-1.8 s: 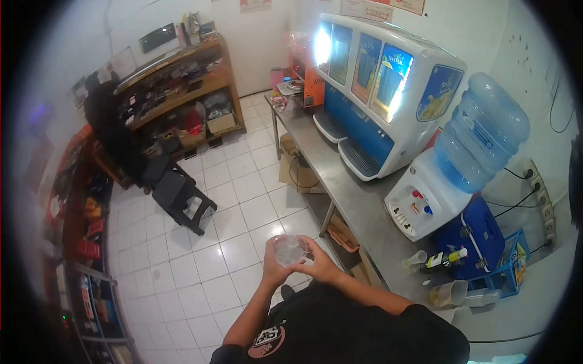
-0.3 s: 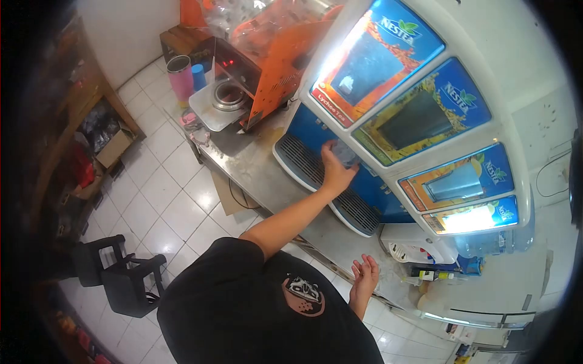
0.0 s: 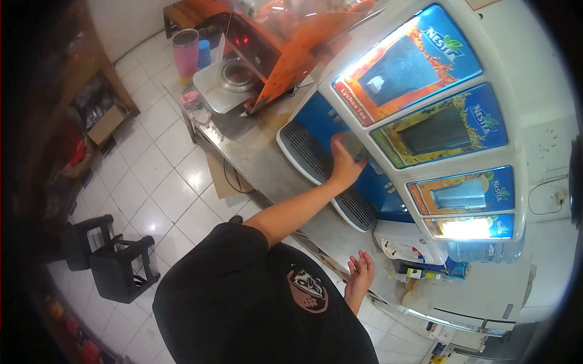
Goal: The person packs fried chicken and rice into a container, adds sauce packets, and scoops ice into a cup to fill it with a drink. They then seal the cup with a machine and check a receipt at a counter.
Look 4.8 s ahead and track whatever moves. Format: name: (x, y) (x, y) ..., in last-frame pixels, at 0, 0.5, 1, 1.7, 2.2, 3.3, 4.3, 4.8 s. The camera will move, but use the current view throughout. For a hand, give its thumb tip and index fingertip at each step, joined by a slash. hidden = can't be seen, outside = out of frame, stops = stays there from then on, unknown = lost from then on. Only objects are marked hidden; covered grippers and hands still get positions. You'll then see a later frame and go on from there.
clear plastic cup: (354, 148) (353, 148) (354, 148) (358, 149) (356, 148) (351, 143) (265, 183) (208, 156)
left hand: (366, 156)/(345, 134) (364, 156)/(346, 132) (365, 157)/(349, 134) (363, 158)/(351, 134) (363, 156)/(351, 134) (359, 158)/(345, 127) (264, 208)/(270, 161) (203, 187)/(218, 133)
right hand: (362, 260)/(365, 253) (353, 256)/(354, 249) (348, 254)/(348, 248) (343, 255)/(343, 250) (338, 255)/(338, 250) (325, 262)/(326, 256) (282, 275)/(287, 267) (238, 256)/(244, 249)

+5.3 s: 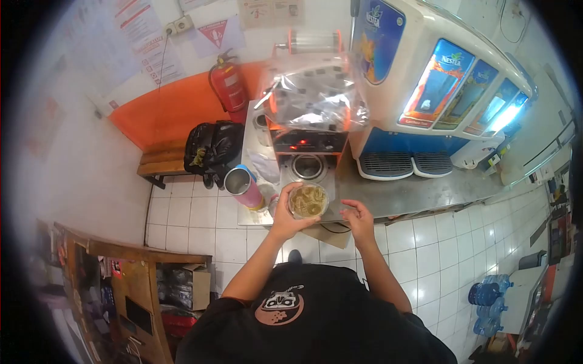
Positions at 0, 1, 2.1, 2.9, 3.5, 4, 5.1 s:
clear plastic cup: (308, 201) (296, 195) (299, 194) (297, 196) (288, 193) (257, 198) (305, 172)
left hand: (320, 219)/(301, 185) (299, 212)/(286, 177) (302, 204)/(291, 167) (302, 213)/(278, 175) (284, 212)/(264, 182) (256, 203)/(229, 172) (305, 179)/(296, 144)
right hand: (345, 212)/(343, 204) (324, 199)/(322, 189) (313, 206)/(314, 185) (306, 212)/(308, 199) (295, 223)/(295, 216) (302, 224)/(300, 220) (312, 217)/(315, 215)

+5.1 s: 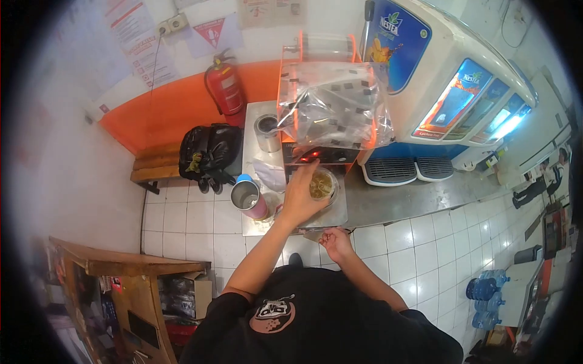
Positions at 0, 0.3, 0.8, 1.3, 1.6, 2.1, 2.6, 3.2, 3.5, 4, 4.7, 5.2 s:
clear plastic cup: (322, 186) (325, 184) (301, 185) (289, 176) (289, 176) (289, 176) (289, 176) (290, 176) (289, 165) hidden hidden hidden
metal sliding tray of the cup sealer: (323, 206) (323, 206) (328, 199) (332, 204) (331, 203) (332, 204) (325, 201) (326, 197) (325, 187) (320, 178) (315, 171) (316, 171)
sealer lever with black grip: (369, 11) (369, 11) hidden hidden hidden hidden hidden hidden hidden hidden (369, 9) (408, 35)
clear plastic sealing film with black marks: (334, 106) (334, 106) (334, 106) (334, 106) (334, 106) (345, 118) (334, 103) stops
left hand: (325, 196)/(317, 160) (331, 196)/(325, 161) (330, 203)/(328, 173) (333, 200)/(332, 179) (339, 144)/(352, 114) (321, 159)/(358, 144) (343, 141)/(361, 105) (342, 140)/(354, 113) (309, 224)/(307, 215) (320, 185)/(324, 185) (317, 167)/(320, 167) (318, 167)/(319, 165)
right hand: (327, 230)/(330, 228) (328, 229)/(331, 227) (330, 228)/(326, 223) (336, 232)/(331, 227) (337, 227)/(330, 226) (337, 228)/(331, 227) (328, 228)/(324, 225) (329, 227)/(325, 225) (331, 205)/(325, 212) (398, 181)/(395, 177) (357, 6)/(366, 12) (417, 16)/(408, 20)

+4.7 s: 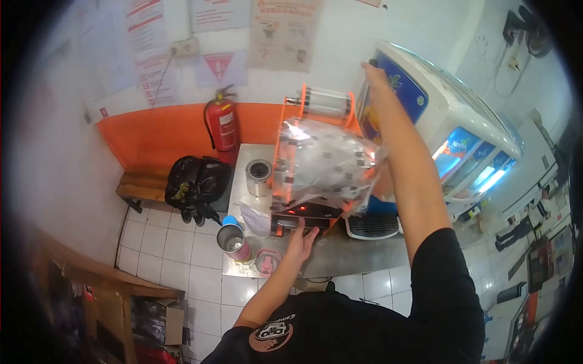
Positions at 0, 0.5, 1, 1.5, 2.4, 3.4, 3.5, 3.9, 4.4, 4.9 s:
sealer lever with black grip: (373, 66) (419, 103) (424, 114) (437, 171) (412, 230) (388, 253) (388, 253) (387, 254) (389, 253) (416, 105)
right hand: (362, 63)/(368, 68) (418, 82)/(410, 86) (421, 93)/(412, 98) (441, 156)/(423, 159) (415, 230)/(400, 229) (386, 266)/(380, 264) (385, 266)/(378, 264) (385, 268)/(378, 265) (383, 264)/(379, 261) (412, 114)/(417, 96)

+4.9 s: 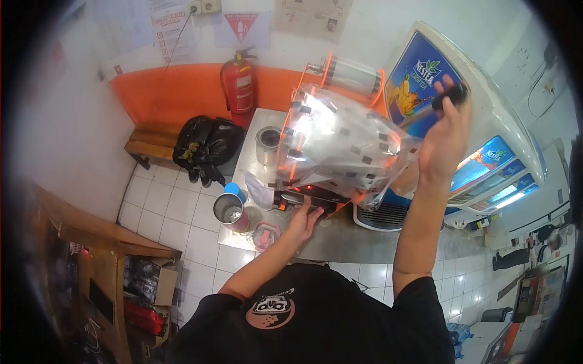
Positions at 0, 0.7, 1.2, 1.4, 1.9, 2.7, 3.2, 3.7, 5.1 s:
metal sliding tray of the cup sealer: (302, 199) (307, 203) (309, 209) stops
sealer lever with black grip: (449, 97) (406, 53) stops
clear plastic sealing film with black marks: (346, 146) (346, 146) (351, 144) (353, 143) (351, 143) (349, 144) (348, 143) (346, 142) (361, 132)
left hand: (306, 196)/(313, 196) (350, 165)/(398, 110) (338, 156)/(367, 132) (339, 160)/(366, 140) (338, 162)/(366, 143) (344, 162)/(360, 152) (343, 164)/(359, 155) (342, 167)/(359, 157) (297, 199)/(291, 194)
right hand: (449, 105)/(457, 87) (305, 216)/(307, 204) (302, 226)/(308, 218) (302, 232)/(306, 224) (308, 225)/(306, 225) (309, 222)/(304, 227) (310, 222)/(304, 227) (311, 224)/(308, 227) (313, 201)/(317, 202)

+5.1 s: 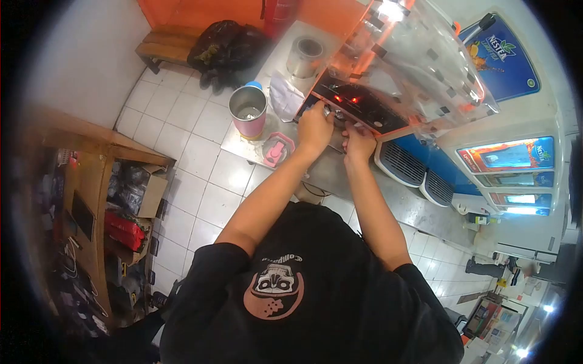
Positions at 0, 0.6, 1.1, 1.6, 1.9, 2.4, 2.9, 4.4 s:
metal sliding tray of the cup sealer: (336, 132) (336, 132) (336, 132) (336, 132) (336, 132) (323, 126) (321, 134) (319, 134)
left hand: (332, 113)/(327, 106) (329, 108)/(327, 108) (330, 108)/(328, 108) (331, 110)/(330, 107) (332, 112)/(329, 109) (326, 138)/(327, 140) (318, 152)/(323, 154) (339, 156)/(341, 139)
right hand: (347, 122)/(350, 126) (350, 125)/(350, 127) (340, 120)/(341, 118) (340, 122)/(340, 122) (344, 123)/(345, 121) (346, 124)/(348, 123) (349, 127)/(350, 126) (354, 133)/(355, 134)

